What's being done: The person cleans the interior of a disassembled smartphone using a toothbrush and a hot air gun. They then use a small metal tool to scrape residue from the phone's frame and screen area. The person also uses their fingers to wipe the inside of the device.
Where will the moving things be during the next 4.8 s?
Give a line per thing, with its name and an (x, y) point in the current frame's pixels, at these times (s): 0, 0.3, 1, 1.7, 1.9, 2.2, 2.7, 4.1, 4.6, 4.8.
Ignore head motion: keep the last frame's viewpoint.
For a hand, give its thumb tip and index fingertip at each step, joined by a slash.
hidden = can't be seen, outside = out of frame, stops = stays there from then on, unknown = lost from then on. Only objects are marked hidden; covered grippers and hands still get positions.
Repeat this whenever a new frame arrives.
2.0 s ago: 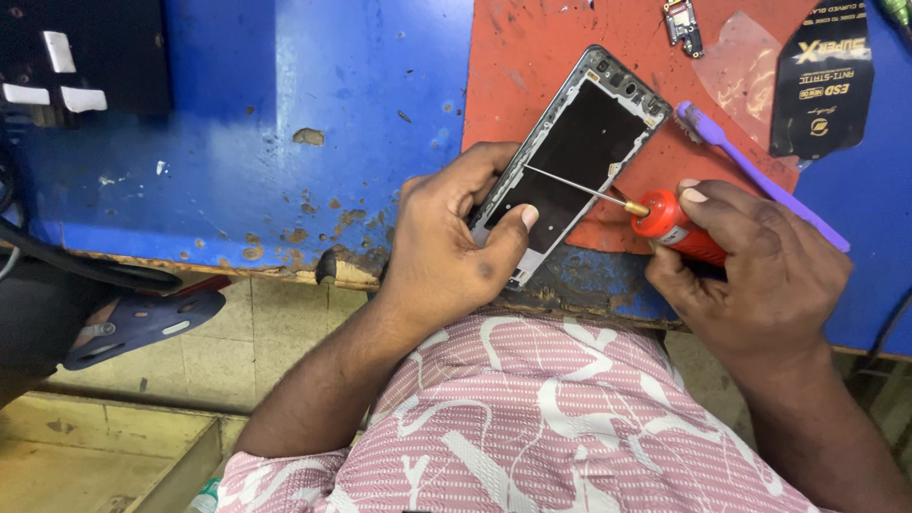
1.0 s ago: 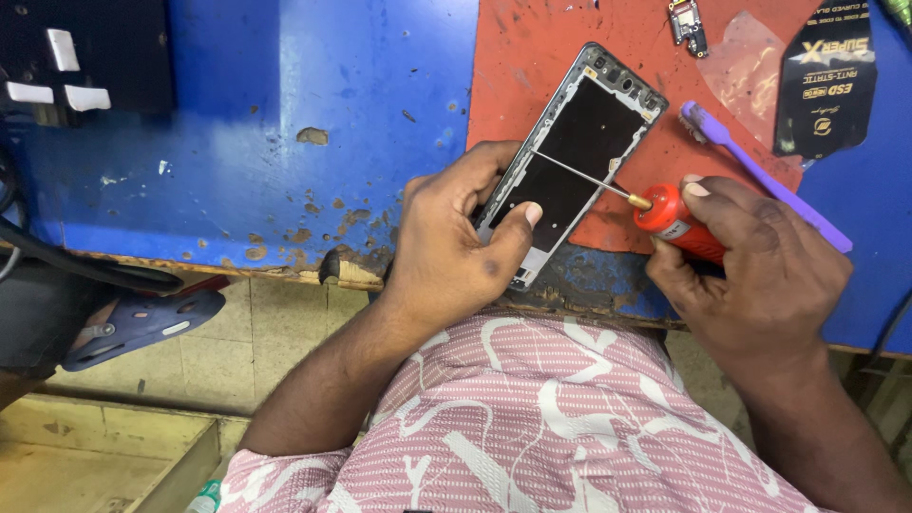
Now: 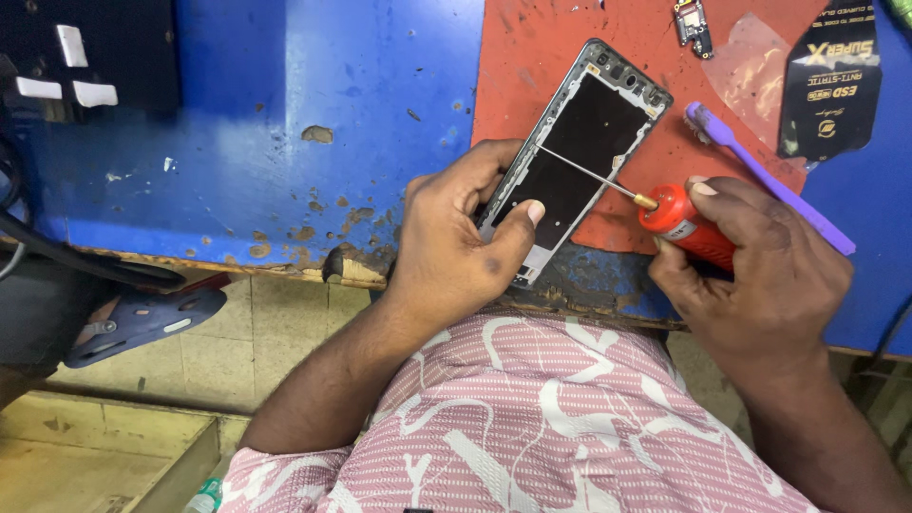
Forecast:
red rotary tool with thin metal tip: (684, 222) (679, 224) (682, 224) (684, 224) (682, 226) (679, 227) (677, 228) (666, 237) stops
left hand: (529, 204)/(541, 155) (531, 206)/(540, 156) (534, 205)/(540, 155) (533, 205)/(539, 155) (531, 205)/(537, 154) (533, 205)/(538, 155) (531, 206)/(537, 153) (482, 165)/(534, 149) (552, 192)/(545, 152) (548, 182)/(539, 161)
right hand: (666, 228)/(710, 189) (665, 232)/(705, 192) (666, 233)/(708, 194) (669, 232)/(710, 193) (666, 236)/(707, 198) (664, 238)/(706, 199) (661, 237)/(703, 199) (654, 243)/(685, 205) stops

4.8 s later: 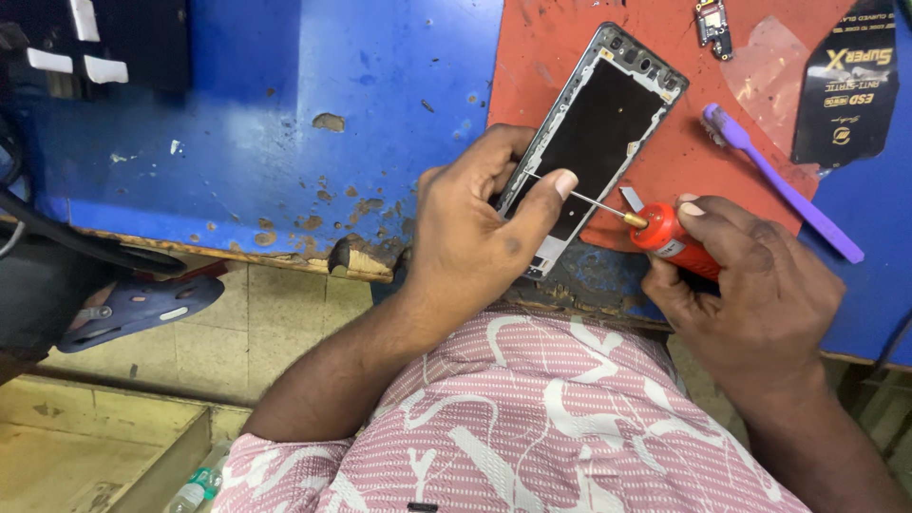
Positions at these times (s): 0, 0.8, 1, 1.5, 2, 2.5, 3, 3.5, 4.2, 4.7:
left hand: (563, 179)/(553, 157) (556, 174)/(553, 150) (559, 176)/(552, 152) (556, 176)/(553, 152) (553, 174)/(554, 150) (549, 180)/(551, 153) (549, 180)/(550, 156) (548, 181)/(550, 158) (547, 185)/(550, 158) (545, 190)/(551, 155)

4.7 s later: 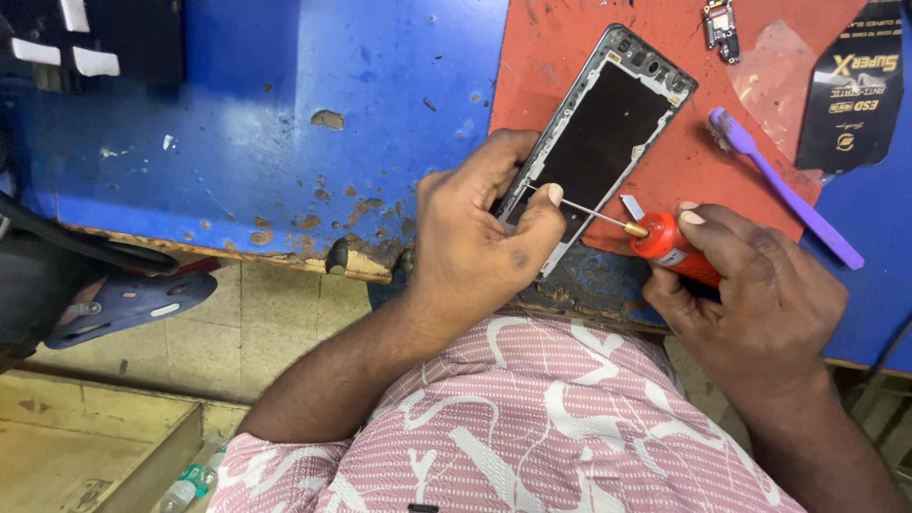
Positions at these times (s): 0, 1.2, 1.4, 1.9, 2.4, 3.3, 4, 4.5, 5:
right hand: (662, 247)/(701, 217) (657, 253)/(696, 223) (659, 253)/(693, 226) (663, 255)/(689, 229) (650, 259)/(687, 236) (658, 254)/(689, 231) (658, 256)/(701, 227) (665, 251)/(716, 225) (669, 249)/(718, 213)

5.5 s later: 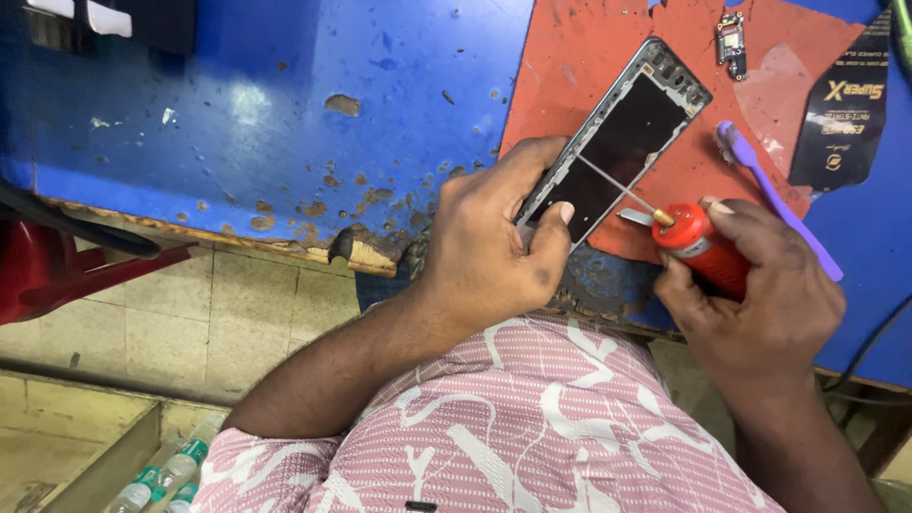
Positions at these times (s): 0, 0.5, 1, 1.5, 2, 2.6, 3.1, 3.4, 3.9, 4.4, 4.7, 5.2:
disassembled smartphone frame: (611, 148) (615, 147) (614, 149) (609, 165) (603, 163) stops
red rotary tool with thin metal tip: (697, 245) (708, 242) (761, 215) (772, 209) (745, 215) (741, 217) (737, 219) (757, 208) (797, 196) (775, 198) (770, 200) (772, 192)
right hand: (678, 251)/(732, 216) (690, 248)/(742, 217) (747, 225)/(799, 191) (756, 223)/(803, 171) (748, 211)/(775, 174) (727, 219)/(776, 185) (708, 221)/(767, 182) (732, 209)/(796, 183) (784, 216)/(830, 185) (760, 212)/(819, 180) (750, 209)/(811, 182) (754, 199)/(811, 175)

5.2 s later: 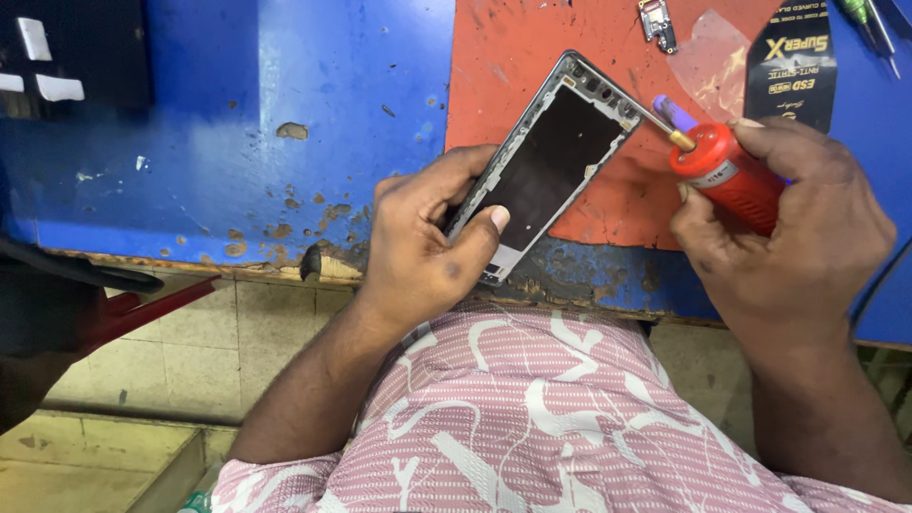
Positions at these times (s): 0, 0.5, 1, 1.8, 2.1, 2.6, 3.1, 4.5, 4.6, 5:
red rotary tool with thin metal tip: (721, 172) (713, 175) (715, 179) (721, 182) (722, 183) (717, 187) (727, 181) (718, 185) (714, 182) (749, 195)
right hand: (708, 181)/(752, 152) (697, 186)/(748, 147) (693, 184)/(747, 150) (699, 192)/(754, 153) (694, 190)/(756, 155) (692, 188)/(749, 156) (703, 191)/(763, 155) (693, 191)/(749, 155) (695, 190)/(749, 150) (715, 205)/(782, 172)

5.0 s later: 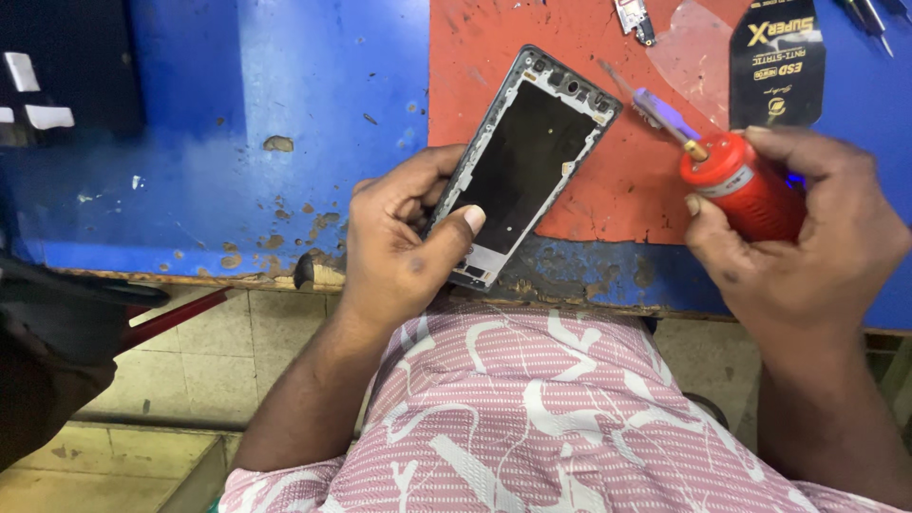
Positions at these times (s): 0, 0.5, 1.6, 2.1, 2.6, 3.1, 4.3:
red rotary tool with thin metal tip: (737, 185) (730, 197) (729, 203) (728, 205) (724, 200) (720, 200) (717, 194)
right hand: (704, 198)/(768, 160) (695, 201)/(760, 165) (700, 203)/(764, 164) (699, 204)/(765, 169) (697, 204)/(758, 169) (692, 204)/(751, 165) (684, 203)/(750, 157)

